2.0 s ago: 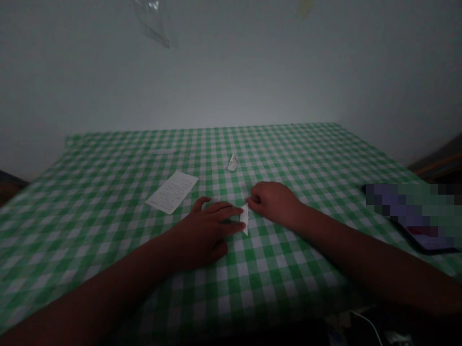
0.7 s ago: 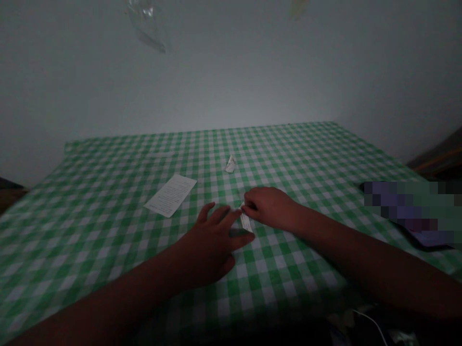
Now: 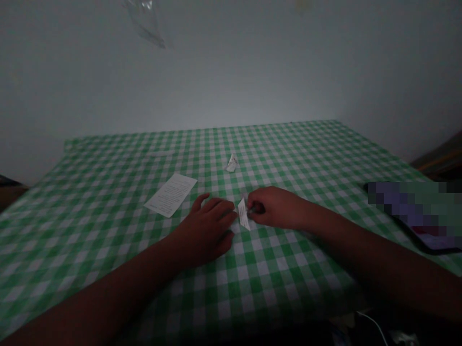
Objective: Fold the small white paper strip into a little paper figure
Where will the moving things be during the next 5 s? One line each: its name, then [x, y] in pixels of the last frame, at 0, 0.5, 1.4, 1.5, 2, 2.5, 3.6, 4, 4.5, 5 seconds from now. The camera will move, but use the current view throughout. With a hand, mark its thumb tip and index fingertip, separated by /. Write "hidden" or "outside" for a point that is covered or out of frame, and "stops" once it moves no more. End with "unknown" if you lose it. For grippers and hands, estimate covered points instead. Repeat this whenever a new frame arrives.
small folded white paper piece: [243, 214] [242, 212] [240, 216] [240, 216] [235, 215] [235, 212] [234, 211] [234, 213] [233, 214] [231, 210]
left hand: [229, 234]/[238, 220] [230, 234]/[242, 220] [229, 219]/[233, 219] [228, 219]/[232, 218] [231, 222]/[234, 222] [234, 223]/[232, 221] [230, 223]/[231, 222] [236, 229]/[232, 214] [233, 227]/[235, 201] [233, 225]/[233, 198]
right hand: [252, 216]/[253, 215] [244, 212]/[247, 216] [244, 220]/[237, 218] [243, 222]/[239, 218] [241, 217]/[240, 220] [240, 221]/[226, 207] [235, 218]/[229, 203] [238, 216]/[236, 206] [238, 212]/[237, 204] [235, 210]/[238, 199]

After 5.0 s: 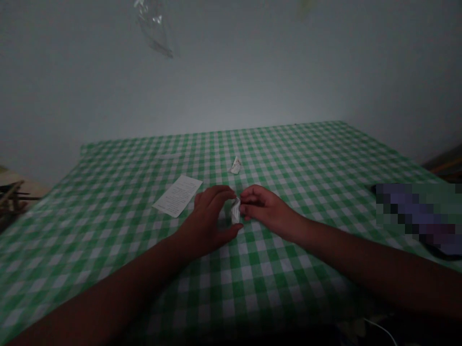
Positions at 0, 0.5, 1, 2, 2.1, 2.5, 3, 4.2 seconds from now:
small folded white paper piece: [236, 210] [240, 207] [249, 190] [247, 186] [247, 186] [249, 181] [244, 194] [244, 194]
small folded white paper piece: [236, 166] [236, 166] [236, 166] [237, 166] [238, 169] [237, 189] [233, 207] [231, 201]
left hand: [237, 225]/[237, 198] [242, 226]/[239, 193] [233, 207]/[231, 189] [238, 174]/[237, 173] [236, 176]/[237, 175] [230, 201]/[231, 200] [230, 219]/[237, 213] [233, 208]/[238, 200]
right hand: [239, 210]/[242, 199] [239, 211]/[241, 196] [247, 196]/[252, 193] [248, 192]/[251, 194] [249, 190]/[250, 192] [252, 186]/[250, 185] [246, 197]/[245, 198] [245, 197]/[246, 198]

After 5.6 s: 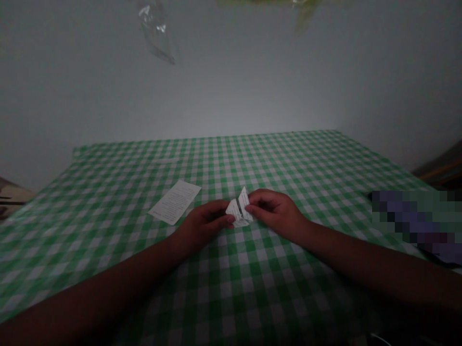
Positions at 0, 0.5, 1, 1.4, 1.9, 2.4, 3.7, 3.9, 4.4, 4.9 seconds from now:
small folded white paper piece: [244, 203] [243, 204] [238, 213] [239, 221] [241, 221] [235, 214] [238, 212] stops
small folded white paper piece: [235, 211] [234, 212] [234, 219] [231, 221] [232, 223] [232, 223] [240, 225] stops
left hand: [235, 219]/[239, 213] [234, 219]/[238, 212] [234, 225]/[238, 204] [233, 226]/[238, 217] [234, 232]/[243, 215] [235, 228]/[240, 204] [232, 222]/[230, 190] stops
right hand: [246, 209]/[246, 209] [246, 214]/[247, 214] [249, 223]/[240, 222] [246, 225]/[239, 224] [248, 225]/[242, 224] [246, 219]/[243, 222] [245, 210]/[241, 215] stops

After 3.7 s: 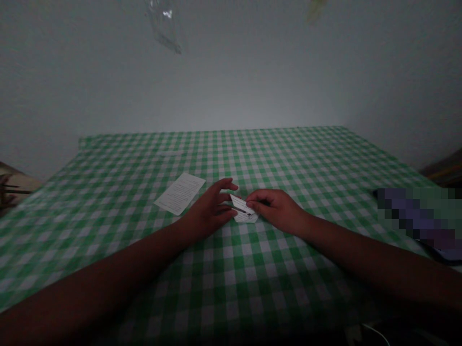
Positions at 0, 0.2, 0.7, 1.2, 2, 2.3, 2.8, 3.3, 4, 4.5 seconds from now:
small folded white paper piece: [242, 205] [243, 204] [242, 204] [243, 204] [240, 207] [240, 208] [240, 212] [240, 211] [245, 218] [248, 212]
left hand: [236, 214]/[234, 183] [235, 213]/[234, 183] [236, 213]/[235, 185] [236, 214]/[236, 186] [236, 213]/[236, 186] [235, 214]/[240, 190] [236, 221]/[248, 211] [236, 219]/[248, 209] [237, 222]/[247, 217] [236, 218]/[241, 219]
right hand: [249, 203]/[244, 208] [249, 203]/[245, 207] [249, 204]/[245, 208] [250, 204]/[247, 209] [250, 208]/[245, 211] [250, 212]/[244, 214] [250, 216]/[247, 217] [250, 217]/[248, 217] [249, 226]/[246, 219] [252, 217]/[249, 213]

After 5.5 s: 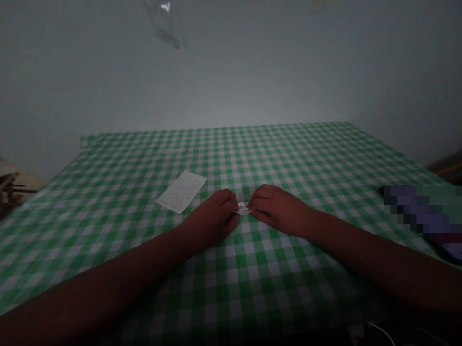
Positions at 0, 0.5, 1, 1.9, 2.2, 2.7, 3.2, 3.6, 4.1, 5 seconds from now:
small folded white paper piece: [245, 209] [245, 207] [246, 205] [241, 206] [241, 206] [241, 204] [243, 202] [244, 201] [241, 199] [242, 193]
small folded white paper piece: [240, 210] [240, 207] [241, 205] [239, 206] [239, 206] [236, 205] [239, 202] [239, 201] [238, 199] [238, 190]
left hand: [235, 215]/[239, 214] [235, 214]/[239, 210] [235, 209]/[238, 212] [237, 211]/[239, 210] [237, 209]/[240, 210] [236, 210]/[238, 202] [235, 210]/[236, 204] [233, 207]/[233, 200] [231, 203]/[231, 199] [229, 198]/[223, 180]
right hand: [252, 213]/[250, 213] [250, 212]/[250, 211] [250, 209]/[251, 210] [244, 211]/[240, 208] [245, 208]/[239, 208] [244, 211]/[244, 209] [248, 209]/[247, 203] [253, 204]/[251, 201] [253, 203]/[247, 203] [251, 200]/[250, 199]

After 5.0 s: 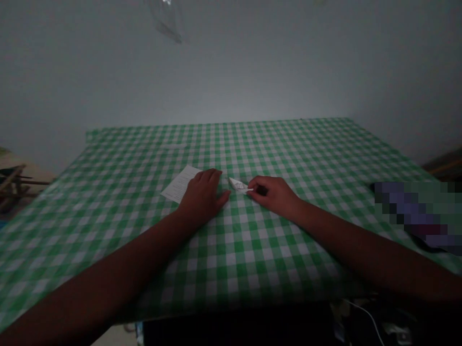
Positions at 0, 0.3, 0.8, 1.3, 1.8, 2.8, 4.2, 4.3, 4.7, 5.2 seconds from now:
small folded white paper piece: [240, 186] [242, 181] [240, 171] [242, 165] stops
small folded white paper piece: [237, 184] [239, 178] [240, 169] [241, 164] stops
printed white paper sheet: [183, 185] [184, 185] [202, 179] [219, 185] [220, 186] [229, 192] [238, 203] [241, 201] [246, 207] [246, 207]
left hand: [228, 191]/[223, 174] [228, 193]/[220, 175] [234, 200]/[234, 188] [234, 206]/[242, 198] [229, 212]/[241, 202] [233, 214]/[234, 201] [229, 212]/[237, 207] [231, 214]/[239, 210] [232, 214]/[239, 215] [236, 221]/[242, 218]
right hand: [249, 193]/[248, 192] [248, 188]/[246, 185] [239, 191]/[236, 177] [238, 182]/[237, 170] [239, 184]/[235, 170] [246, 208]/[233, 198] [253, 208]/[248, 208] [254, 201]/[247, 203] [249, 197]/[246, 197] [247, 195]/[245, 188]

